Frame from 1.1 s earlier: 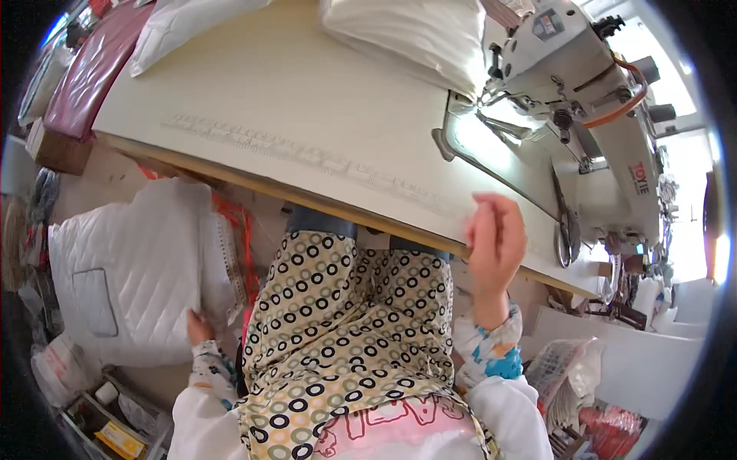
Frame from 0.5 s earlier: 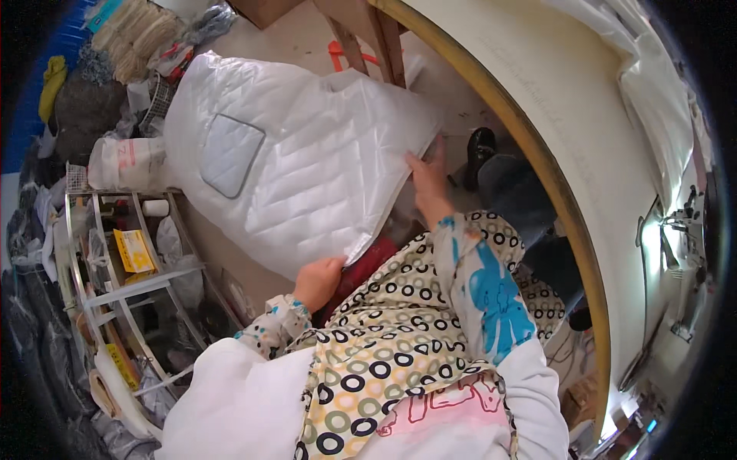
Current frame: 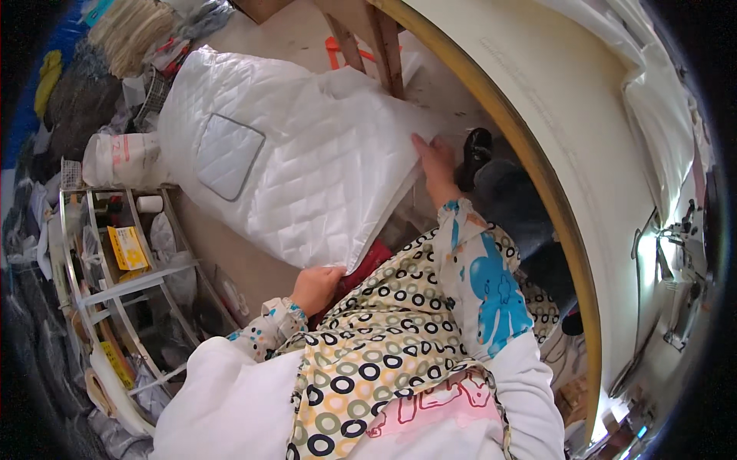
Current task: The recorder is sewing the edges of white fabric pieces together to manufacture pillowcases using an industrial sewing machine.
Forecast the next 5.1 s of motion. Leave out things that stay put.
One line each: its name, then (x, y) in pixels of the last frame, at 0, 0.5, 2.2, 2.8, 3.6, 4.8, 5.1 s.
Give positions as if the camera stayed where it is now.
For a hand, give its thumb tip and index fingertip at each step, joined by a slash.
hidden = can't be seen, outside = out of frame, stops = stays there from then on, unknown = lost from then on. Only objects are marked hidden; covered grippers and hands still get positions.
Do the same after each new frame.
white satin fabric piece: (299, 159) (291, 147) (215, 117) (567, 321) (610, 373) (558, 227) (542, 221)
left hand: (336, 280)/(341, 273) (318, 256)/(326, 240) (190, 61)/(206, 30) (637, 341)/(675, 310) (692, 329)/(695, 307) (670, 215)/(669, 206) (645, 205)/(647, 201)
right hand: (415, 141)/(420, 147) (435, 124)/(439, 119) (441, 277)/(461, 231) (614, 333)/(635, 311) (675, 334)/(672, 322) (645, 247)/(635, 236) (626, 242)/(633, 233)

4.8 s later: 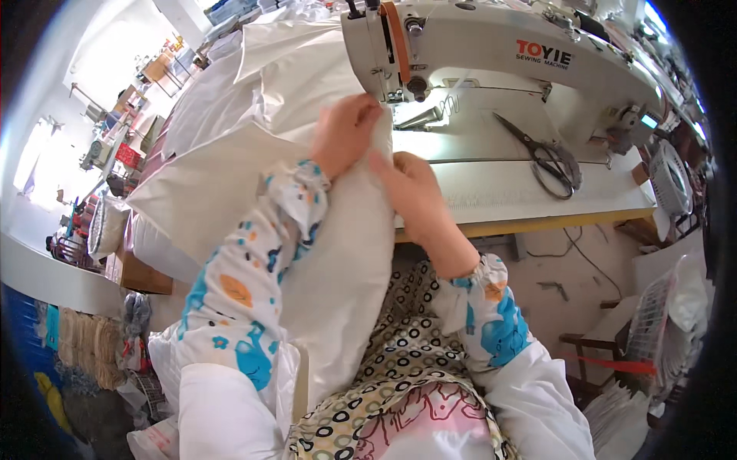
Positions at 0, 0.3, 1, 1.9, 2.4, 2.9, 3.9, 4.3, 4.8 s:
white satin fabric piece: (317, 247) (330, 249) (341, 242) (336, 243) (309, 234) (303, 244) (316, 240) (324, 212) (322, 175)
left hand: (376, 110)/(374, 108) (381, 130)/(382, 125) (378, 130)/(378, 131) (383, 124)/(378, 127) (281, 167)/(273, 156) (274, 147)/(279, 135) (289, 156)/(288, 140) (268, 131)/(274, 112) (277, 80)/(281, 64)
right hand: (373, 161)/(377, 163) (397, 167)/(400, 152) (401, 162)/(400, 146) (432, 99)/(426, 108) (386, 291)/(381, 298) (344, 321)/(347, 295) (390, 331)/(378, 318) (413, 278)/(398, 268) (411, 205)/(393, 190)

